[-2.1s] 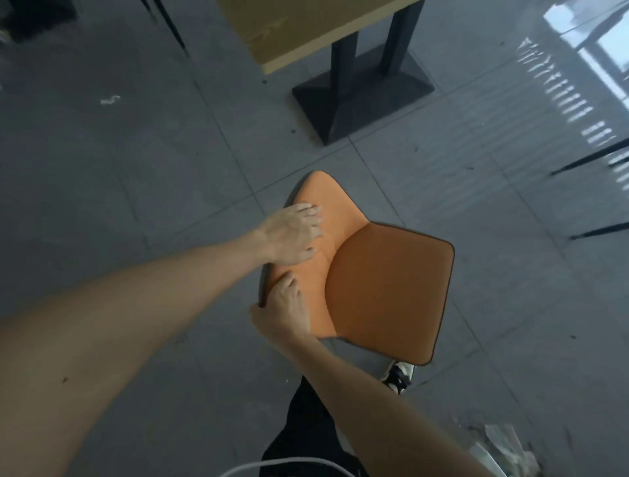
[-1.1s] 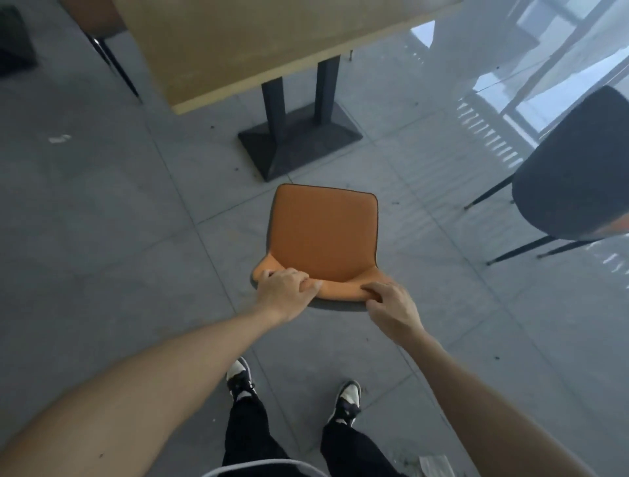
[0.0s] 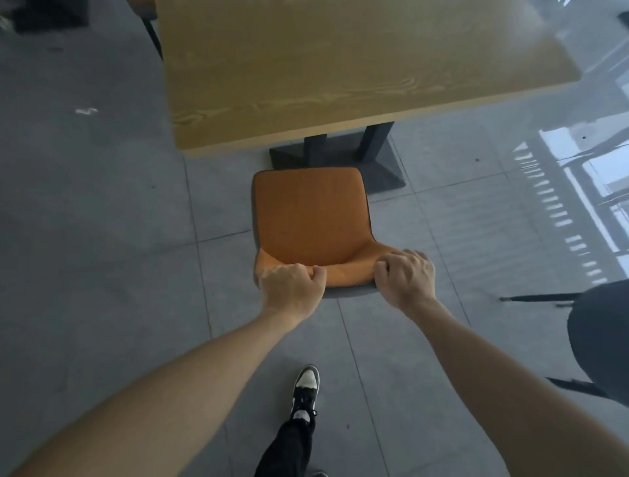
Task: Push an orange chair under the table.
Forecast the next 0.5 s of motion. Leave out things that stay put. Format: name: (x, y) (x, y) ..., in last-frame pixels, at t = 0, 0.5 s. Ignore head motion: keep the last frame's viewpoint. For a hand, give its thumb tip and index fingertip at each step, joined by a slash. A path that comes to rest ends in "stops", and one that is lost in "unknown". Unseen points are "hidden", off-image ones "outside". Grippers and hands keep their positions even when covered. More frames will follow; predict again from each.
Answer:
orange chair with grey back: (316, 231) (320, 202)
left hand: (316, 265)/(304, 290) (313, 234)/(303, 262)
right hand: (385, 264)/(388, 280) (380, 231)/(386, 248)

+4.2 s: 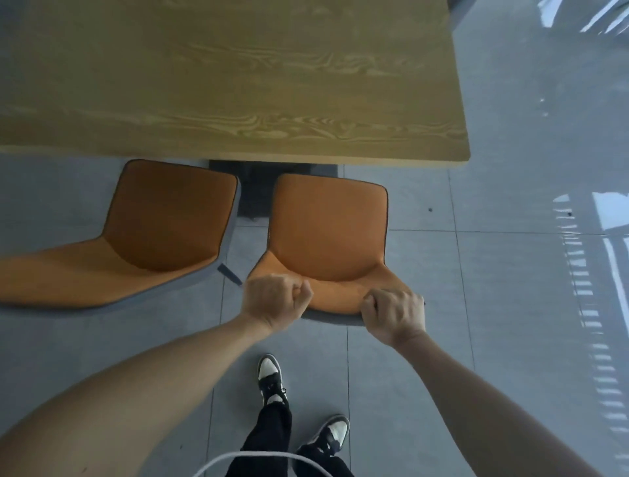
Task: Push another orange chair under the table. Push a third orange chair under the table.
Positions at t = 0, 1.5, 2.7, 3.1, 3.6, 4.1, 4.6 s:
orange chair with grey back: (329, 248) (359, 99) stops
orange chair with grey back: (460, 10) (460, 10) (460, 10) outside outside outside outside
left hand: (306, 277)/(289, 302) (577, 65)/(536, 68) outside outside outside outside outside
right hand: (376, 294)/(386, 313) (622, 79)/(616, 62) outside outside outside outside outside

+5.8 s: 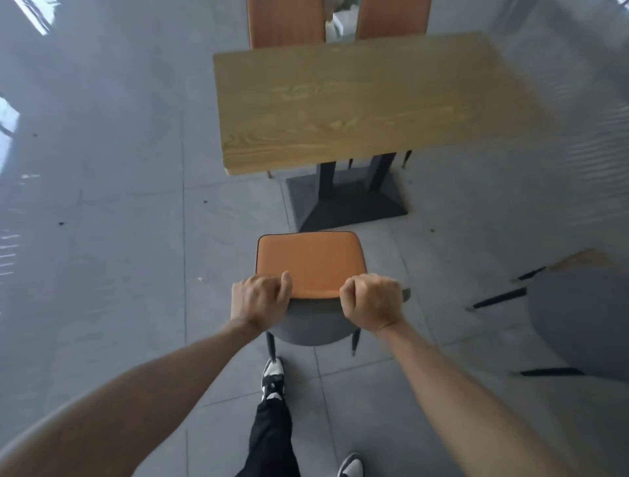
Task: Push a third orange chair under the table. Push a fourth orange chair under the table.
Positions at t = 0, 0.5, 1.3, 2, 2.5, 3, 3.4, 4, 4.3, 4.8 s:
orange chair with grey back: (313, 285) (326, 327) (322, 251) (315, 241) (307, 233) (329, 221) stops
orange chair with grey back: (582, 315) (582, 315) (582, 315) (582, 315) (582, 315) (582, 315) (582, 315) (606, 320) (605, 317) (605, 314)
left hand: (287, 272)/(267, 301) (319, 387)/(307, 411) (317, 267)/(306, 281) (311, 251)/(300, 265) (363, 254)/(345, 256) outside/(596, 265) outside outside outside outside
right hand: (352, 280)/(360, 299) (377, 385)/(383, 395) (367, 259)/(375, 267) (356, 245)/(361, 254) (433, 283)/(428, 272) outside outside outside outside outside

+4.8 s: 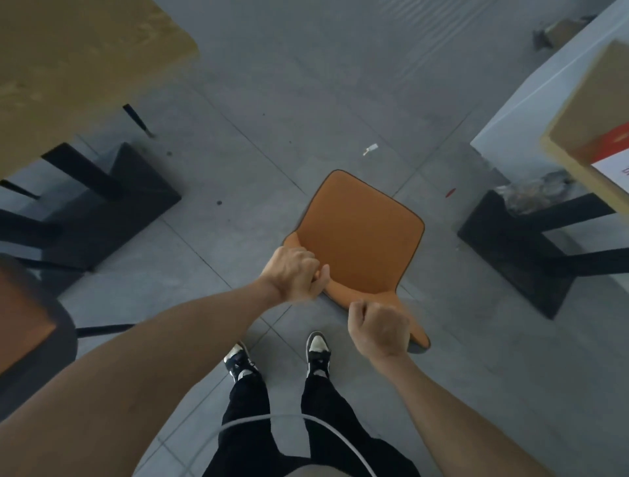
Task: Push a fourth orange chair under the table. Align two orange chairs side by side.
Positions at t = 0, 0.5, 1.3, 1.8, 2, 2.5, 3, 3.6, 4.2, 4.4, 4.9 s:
orange chair with grey back: (27, 329) (27, 329) (27, 329) (27, 329) (27, 329) outside (1, 379) (43, 357) (43, 356) (38, 352) (34, 353)
orange chair with grey back: (356, 254) (256, 231) (156, 231) (137, 232) (132, 233) (133, 232) (143, 235) (140, 229) (134, 232) (137, 238) (127, 236)
left hand: (323, 262)/(299, 280) (176, 261)/(164, 287) (119, 265)/(113, 297) (65, 283)/(60, 313) (60, 283)/(74, 309) outside outside (26, 395)/(63, 359) (1, 456)/(3, 439) (0, 450)/outside outside
right hand: (364, 300)/(367, 332) (241, 277)/(259, 300) (158, 232)/(174, 234) (118, 250)/(140, 257) (112, 251)/(132, 257) (99, 305)/(79, 282) (139, 287)/(122, 287) (144, 287)/(125, 283) (123, 301)/(103, 294) (141, 311)/(114, 302) (141, 292)/(113, 283)

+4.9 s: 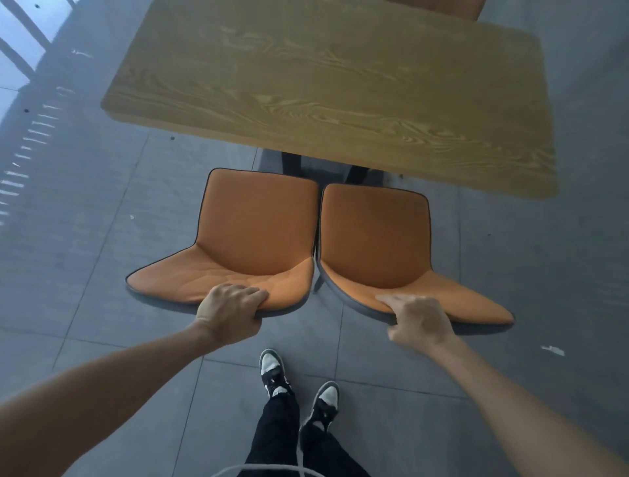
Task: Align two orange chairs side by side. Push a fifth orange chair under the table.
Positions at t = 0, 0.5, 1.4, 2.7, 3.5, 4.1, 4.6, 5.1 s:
orange chair with grey back: (246, 244) (242, 244) (230, 227) (237, 229) (240, 229) (243, 184) stops
orange chair with grey back: (385, 258) (378, 256) (378, 256) (377, 252) (380, 248) (358, 261) stops
left hand: (248, 315)/(253, 310) (226, 293)/(221, 301) (237, 309)/(233, 271) (265, 266)/(244, 287) (290, 267)/(270, 285) (521, 271)/(491, 266) outside/(620, 177) outside
right hand: (399, 327)/(381, 297) (263, 334)/(269, 292) (335, 326)/(362, 266) (361, 277)/(361, 298) (376, 287)/(373, 298) (573, 313)/(575, 292) outside outside

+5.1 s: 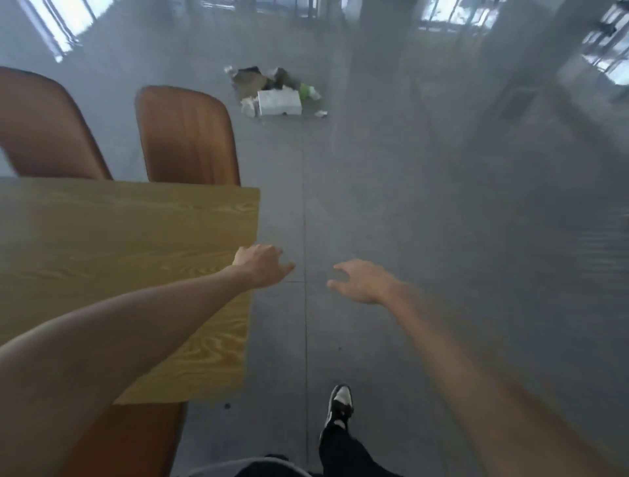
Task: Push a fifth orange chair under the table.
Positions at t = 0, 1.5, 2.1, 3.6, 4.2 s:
orange chair with grey back: (187, 138) (187, 138) (187, 138) (143, 121) (145, 126)
orange chair with grey back: (44, 128) (44, 128) (44, 128) (45, 109) (51, 115)
left hand: (294, 261)/(279, 251) (166, 55)/(159, 72) (90, 75)/(84, 97) (135, 87)/(128, 81) (123, 95)/(124, 93)
right hand: (328, 282)/(337, 265) (179, 26)/(165, 29) (70, 45)/(58, 53) (68, 79)/(67, 78) (77, 87)/(76, 92)

